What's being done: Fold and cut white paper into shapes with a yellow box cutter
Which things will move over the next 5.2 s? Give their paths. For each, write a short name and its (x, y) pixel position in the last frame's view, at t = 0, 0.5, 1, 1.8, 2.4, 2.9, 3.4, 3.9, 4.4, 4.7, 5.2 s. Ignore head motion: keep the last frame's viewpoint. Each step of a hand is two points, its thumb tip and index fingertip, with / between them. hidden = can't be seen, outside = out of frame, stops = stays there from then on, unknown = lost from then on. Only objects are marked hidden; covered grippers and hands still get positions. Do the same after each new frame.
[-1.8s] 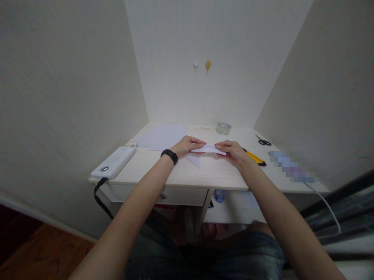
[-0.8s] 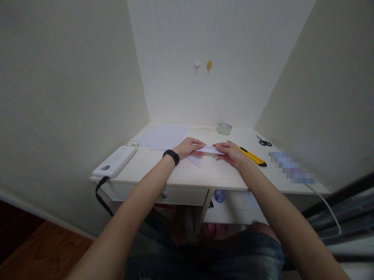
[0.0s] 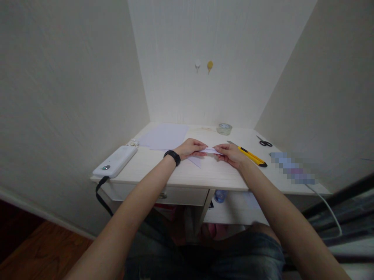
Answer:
folded white paper strip: (209, 151) (210, 151) (209, 152) (209, 152) (209, 152) (212, 149) (201, 139) (196, 134) (201, 137) (210, 139) (206, 138)
roll of clear tape: (224, 129) (224, 129) (224, 129) (224, 129) (224, 129) (224, 129) (224, 129) (221, 128) (214, 140) stops
left hand: (207, 149)/(208, 148) (207, 149)/(208, 149) (207, 152)/(208, 149) (207, 155)/(208, 150) (207, 153)/(207, 153) (209, 151)/(208, 151) (199, 141)/(195, 142) (193, 136)/(190, 138) (207, 144)/(202, 141) (210, 142)/(207, 144) (207, 141)/(204, 143)
right hand: (214, 150)/(213, 149) (215, 152)/(214, 149) (213, 153)/(212, 151) (213, 155)/(212, 151) (212, 154)/(212, 149) (210, 151)/(210, 150) (220, 138)/(219, 135) (226, 132)/(223, 130) (224, 146)/(218, 147) (231, 145)/(226, 137) (241, 152)/(246, 153)

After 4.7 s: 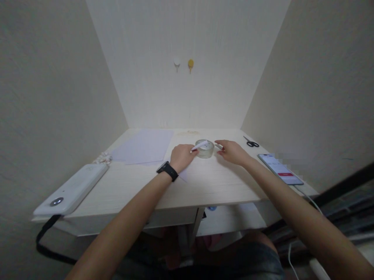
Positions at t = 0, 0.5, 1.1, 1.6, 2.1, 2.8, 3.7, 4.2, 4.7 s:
folded white paper strip: (198, 146) (193, 145) (193, 144) (193, 145) (194, 145) (189, 144) (188, 143) (174, 136) (177, 137)
yellow box cutter: (222, 148) (234, 155) (233, 160) (224, 165) (221, 163) (211, 149) (211, 149) (218, 143) (234, 145)
left hand: (197, 151)/(194, 152) (194, 149)/(191, 151) (194, 150)/(192, 152) (194, 150)/(192, 152) (194, 150)/(193, 153) (192, 148)/(191, 151) (190, 147)/(189, 149) (183, 142)/(182, 142) (186, 146)/(185, 143)
right hand: (220, 152)/(214, 142) (231, 158)/(236, 157) (229, 165)/(229, 157) (217, 166)/(219, 154) (215, 164)/(217, 153) (201, 153)/(202, 148) (204, 157)/(205, 153) (212, 150)/(212, 146) (229, 141)/(236, 140)

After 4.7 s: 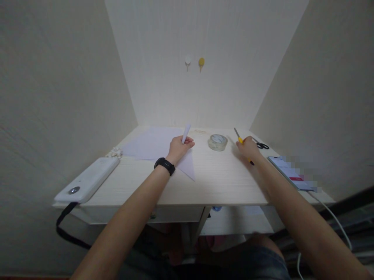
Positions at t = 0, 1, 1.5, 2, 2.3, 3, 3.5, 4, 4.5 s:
folded white paper strip: (185, 135) (187, 136) (188, 137) (190, 137) (196, 140) (204, 148) (209, 150) (209, 155) (211, 154)
yellow box cutter: (243, 145) (246, 150) (247, 153) (250, 159) stops
left hand: (194, 144)/(193, 141) (195, 145)/(194, 143) (197, 147)/(196, 143) (198, 148)/(197, 145) (205, 151)/(204, 149) (201, 155)/(201, 153) (207, 155)/(205, 152) (206, 152)/(208, 155) (208, 156)/(209, 155)
right hand: (237, 142)/(245, 141) (243, 146)/(248, 147) (238, 145)/(237, 141) (216, 142)/(214, 138) (202, 146)/(203, 147) (204, 147)/(211, 130) (209, 150)/(215, 137) (214, 154)/(217, 142) (213, 155)/(217, 144)

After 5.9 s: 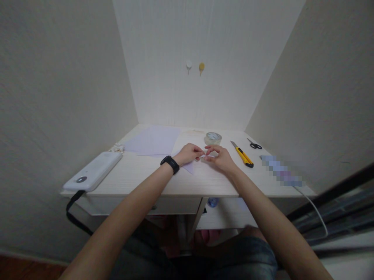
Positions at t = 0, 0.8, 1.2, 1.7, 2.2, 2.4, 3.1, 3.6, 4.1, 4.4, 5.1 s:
folded white paper strip: (205, 156) (205, 154) (206, 153) (204, 153) (204, 155) (203, 154) (205, 153) (208, 148) (207, 150) (206, 151) (204, 152)
left hand: (203, 154)/(204, 156) (203, 152)/(204, 154) (204, 151)/(204, 155) (203, 152)/(201, 153) (202, 155)/(202, 155) (202, 154)/(203, 154) (202, 153)/(204, 152) (206, 150)/(208, 149) (206, 150)/(206, 151) (208, 152)/(209, 152) (205, 155)/(205, 152)
right hand: (204, 158)/(207, 155) (204, 155)/(206, 151) (204, 154)/(210, 149) (205, 154)/(203, 153) (204, 158)/(203, 159) (206, 156)/(204, 160) (209, 154)/(207, 151) (210, 149)/(209, 147) (208, 150)/(208, 149) (207, 152)/(207, 151) (207, 153)/(208, 151)

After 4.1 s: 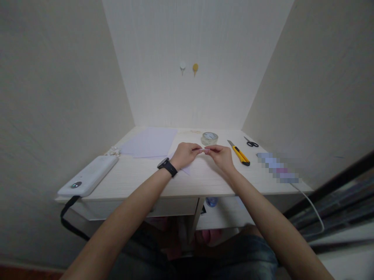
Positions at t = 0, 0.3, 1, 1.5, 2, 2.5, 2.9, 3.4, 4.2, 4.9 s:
folded white paper strip: (203, 150) (202, 151) (200, 153) (200, 153) (197, 158) (196, 154) (198, 156) (199, 154) (203, 160) (199, 160)
yellow box cutter: (240, 154) (240, 154) (240, 154) (240, 154) (240, 154) (240, 154) (240, 154) (240, 154) (239, 153) (239, 134)
left hand: (202, 150)/(202, 151) (204, 152)/(205, 152) (201, 155)/(202, 152) (201, 154)/(201, 154) (196, 158)/(197, 162) (197, 155)/(199, 157) (195, 153)/(197, 156) (200, 156)/(201, 153) (203, 162)/(205, 163) (197, 158)/(201, 162)
right hand: (204, 150)/(204, 149) (203, 152)/(203, 152) (203, 153)/(204, 151) (204, 154)/(201, 154) (204, 160)/(201, 164) (202, 158)/(201, 158) (206, 159)/(205, 162) (203, 156)/(203, 160) (235, 154)/(244, 155) (246, 136)/(255, 134)

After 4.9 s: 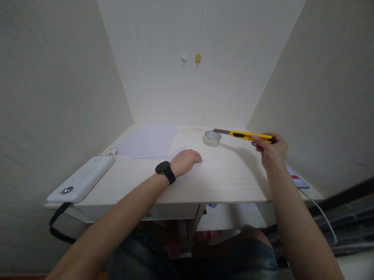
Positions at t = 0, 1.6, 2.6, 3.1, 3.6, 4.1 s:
folded white paper strip: (200, 162) (203, 153) (200, 158) (201, 164) stops
yellow box cutter: (245, 136) (234, 132) (238, 145) (233, 145) stops
left hand: (198, 160)/(203, 164) (208, 154)/(207, 155) (194, 159)/(201, 162) (195, 161)/(203, 165) (194, 161)/(203, 165) (198, 161)/(202, 164)
right hand: (253, 138)/(263, 135) (211, 146)/(211, 146) (210, 152)/(213, 150) (208, 157)/(209, 156) stops

